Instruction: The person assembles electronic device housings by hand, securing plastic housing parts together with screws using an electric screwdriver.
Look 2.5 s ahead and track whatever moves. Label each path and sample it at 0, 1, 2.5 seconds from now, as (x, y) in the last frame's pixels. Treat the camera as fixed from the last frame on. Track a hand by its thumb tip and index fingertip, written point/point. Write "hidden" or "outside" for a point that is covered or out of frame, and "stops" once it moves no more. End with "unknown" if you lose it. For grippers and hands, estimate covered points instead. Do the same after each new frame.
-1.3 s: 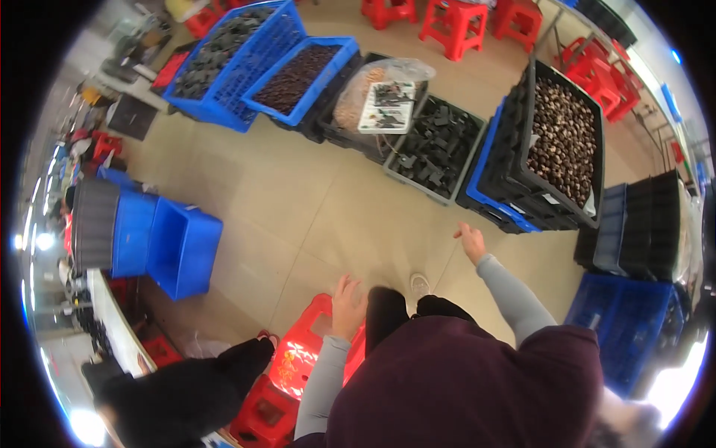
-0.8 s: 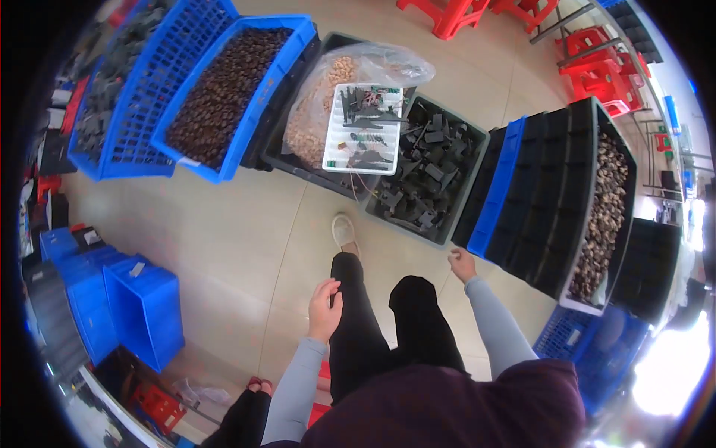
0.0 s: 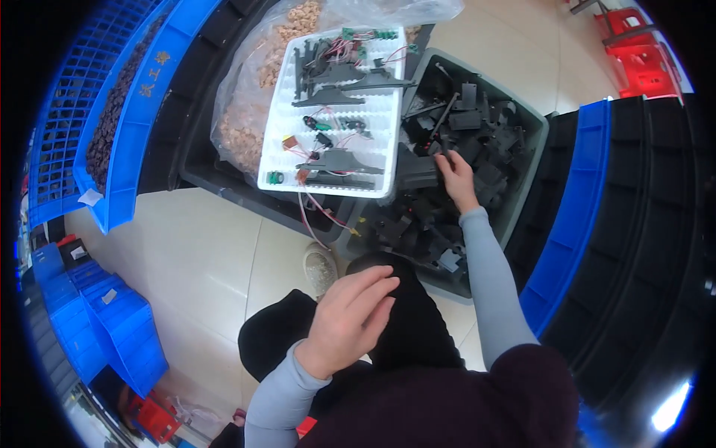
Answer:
dark gray plastic housing part: (418, 170) (476, 210) (476, 210)
dark gray plastic housing part: hidden (465, 177) (463, 201)
left hand: (386, 301)/(392, 281) (396, 289)/(406, 270) (394, 286)/(406, 267)
right hand: (437, 159)/(434, 157) (456, 189)/(476, 162) (468, 201)/(473, 194)

